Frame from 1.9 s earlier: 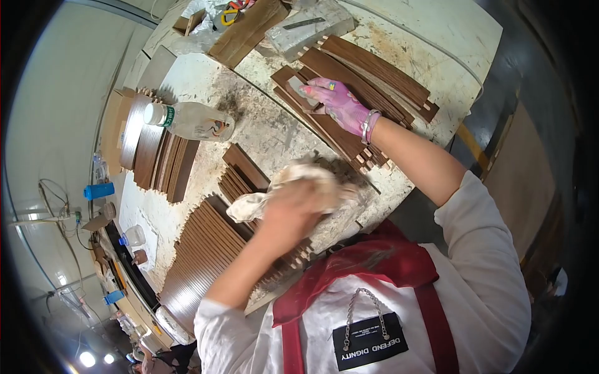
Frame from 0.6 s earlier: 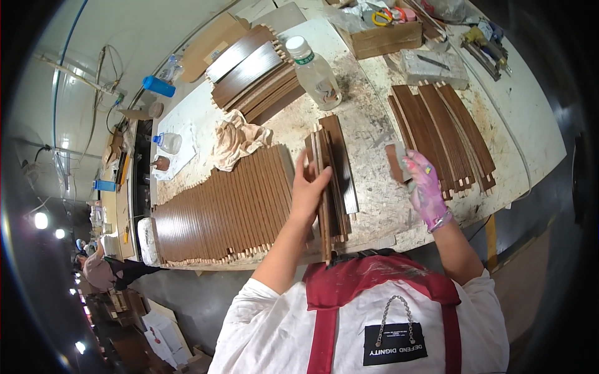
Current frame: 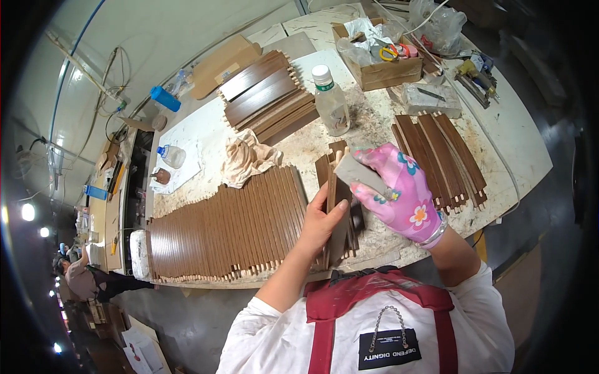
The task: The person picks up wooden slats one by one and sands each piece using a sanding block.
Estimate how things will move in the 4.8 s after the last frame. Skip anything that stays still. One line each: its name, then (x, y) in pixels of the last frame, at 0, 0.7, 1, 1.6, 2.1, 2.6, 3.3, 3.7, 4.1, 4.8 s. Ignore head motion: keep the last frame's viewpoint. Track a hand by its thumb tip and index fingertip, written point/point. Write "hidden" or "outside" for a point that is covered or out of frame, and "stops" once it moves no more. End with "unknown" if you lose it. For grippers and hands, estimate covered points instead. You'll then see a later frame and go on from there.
grey sanding block: (361, 176) (350, 165) (314, 180) (370, 158) (336, 223) (355, 216) (357, 221) (334, 232) (382, 201) (460, 197)
brown wooden slat with dowels: (337, 208) (300, 219) (309, 221) (307, 209) (299, 182) (296, 182) (298, 177) (299, 180) (309, 179) (422, 154)
left hand: (346, 201)/(339, 179) (308, 191)/(320, 190) (321, 193)/(329, 205) (314, 212)/(318, 203) (298, 163)/(312, 163) (283, 157)/(306, 161) (296, 150)/(292, 145) (300, 156)/(294, 151) (311, 159)/(303, 152) (421, 141)/(408, 123)
right hand: (361, 186)/(365, 158) (349, 174)/(349, 148) (319, 191)/(316, 158) (372, 167)/(370, 146) (350, 235)/(334, 209) (370, 224)/(353, 213) (372, 230)/(357, 213) (352, 237)/(331, 231) (393, 218)/(387, 193) (461, 205)/(465, 188)

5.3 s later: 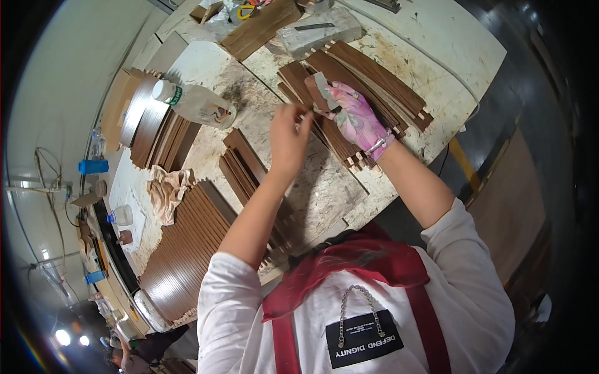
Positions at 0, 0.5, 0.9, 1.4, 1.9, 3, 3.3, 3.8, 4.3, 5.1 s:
grey sanding block: (321, 92) (314, 94) (315, 93) (315, 92) (314, 93) (233, 177) (220, 188) (216, 173) (180, 225) (242, 239)
brown wooden slat with dowels: (241, 187) (241, 187) (241, 187) (241, 187) (241, 187) (242, 205) (241, 209) (222, 237) (224, 249) (195, 208)
left hand: (316, 119)/(306, 110) (346, 157)/(341, 143) (341, 165)/(336, 147) (347, 155)/(342, 146) (323, 155)/(318, 153) (254, 212)/(241, 187) (258, 213)/(233, 187) (200, 232)/(243, 215) (225, 231)/(245, 234) (164, 190)/(187, 176)
right hand: (330, 89)/(329, 82) (324, 93)/(319, 86) (323, 89)/(322, 84) (324, 91)/(322, 86) (321, 90)/(320, 85) (241, 188)/(231, 159) (227, 197)/(210, 164) (220, 182)/(208, 147) (184, 239)/(169, 204) (263, 250)/(233, 227)

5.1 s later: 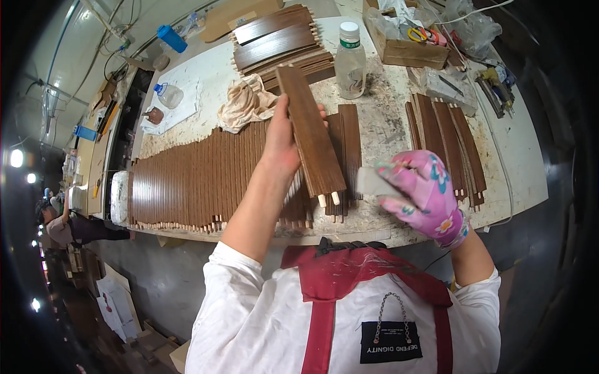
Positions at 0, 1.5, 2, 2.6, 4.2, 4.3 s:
grey sanding block: (376, 181) (372, 178) (479, 194) (469, 185) (389, 127) (384, 125)
brown wooden slat with dowels: (312, 131) (314, 136) (432, 148) (447, 139) stops
brown wooden slat with dowels: (337, 159) (337, 159) (337, 159) (333, 163) (321, 171) (322, 171)
left hand: (285, 95)/(316, 103) (297, 104)/(300, 100) (427, 129)/(417, 117) (339, 158)/(318, 140) (327, 159)/(338, 170) (329, 161)/(339, 172)
right hand: (384, 201)/(382, 166) (388, 187)/(376, 171) (475, 201)/(485, 189) (470, 194)/(475, 182) (391, 136)/(394, 110) (386, 137)/(389, 110)

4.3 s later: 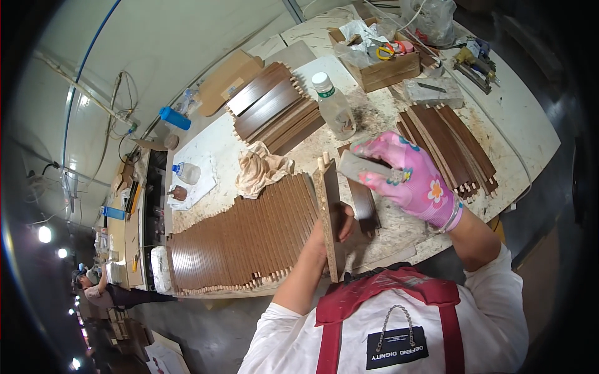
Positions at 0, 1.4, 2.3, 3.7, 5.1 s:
grey sanding block: (362, 168) (355, 231) (392, 204) (466, 204) (396, 150)
brown wooden slat with dowels: (330, 217) (314, 191) (311, 196) (407, 157) (411, 152)
left hand: (336, 206)/(348, 212) (297, 167)/(310, 164) (289, 165)/(295, 162) (398, 142)/(383, 136) (365, 199)/(362, 186)
right hand: (366, 178)/(363, 152) (374, 236)/(352, 231) (400, 221)/(395, 197) (465, 213)/(472, 198) (395, 157)/(398, 139)

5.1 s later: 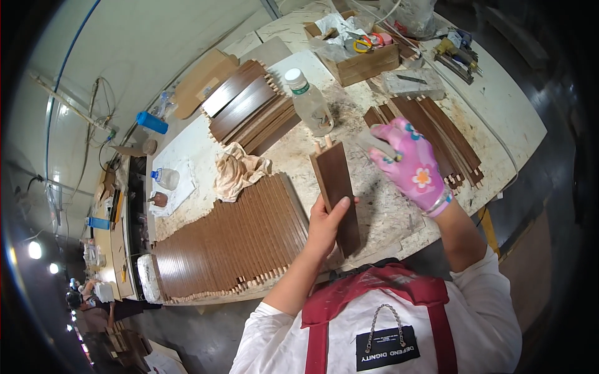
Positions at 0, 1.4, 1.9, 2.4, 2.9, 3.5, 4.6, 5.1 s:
grey sanding block: (376, 146) (364, 191) (356, 221) (370, 208) (335, 241) (370, 195) (302, 188) (297, 182)
brown wooden slat with dowels: (338, 198) (288, 191) (294, 198) (287, 196) (301, 191) (294, 191) (305, 229) (307, 223)
left hand: (346, 197)/(342, 184) (260, 170)/(271, 160) (259, 170)/(274, 166) (262, 158)/(267, 159) (285, 151)/(274, 157) (286, 165)/(274, 159) (301, 201)/(313, 210) (302, 186)/(312, 197)
right hand: (375, 153)/(378, 134) (371, 205)/(367, 180) (376, 224)/(359, 219) (384, 219)/(373, 203) (356, 248)/(341, 248) (381, 204)/(372, 187) (311, 197)/(302, 168) (301, 193)/(293, 168)

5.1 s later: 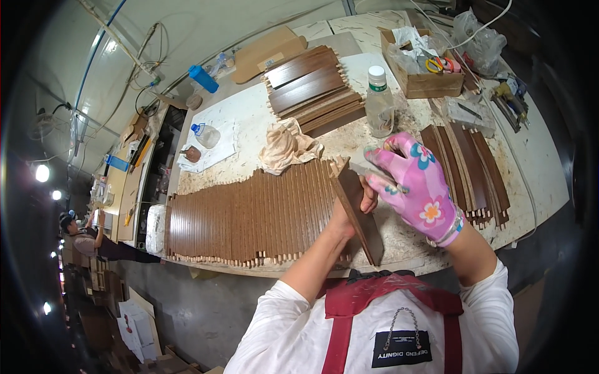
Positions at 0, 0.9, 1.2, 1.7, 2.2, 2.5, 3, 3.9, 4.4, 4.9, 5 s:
grey sanding block: (373, 168) (343, 199) (376, 202) (433, 191) (389, 236) (374, 256) (396, 232) (377, 199) (392, 194) stops
brown wooden slat with dowels: (358, 213) (361, 209) (358, 211) (350, 193) (341, 179) (334, 175) (323, 167) (369, 221) (378, 219) stops
left hand: (360, 177)/(366, 190) (350, 174)/(375, 174) (355, 179)/(359, 184) (346, 173)/(356, 170) (328, 156)/(332, 152) (318, 153)/(323, 147) (302, 154)/(315, 142) (385, 195)/(390, 203) (362, 185)/(359, 167) (367, 190)/(362, 173) (365, 190)/(357, 171)
right hand: (374, 180)/(373, 155) (348, 225)/(340, 199) (380, 215)/(376, 190) (444, 188)/(435, 179) (399, 248)/(391, 232) (387, 263)/(376, 253) (400, 247)/(400, 224) (386, 196)/(374, 176) (400, 190)/(389, 179) stops

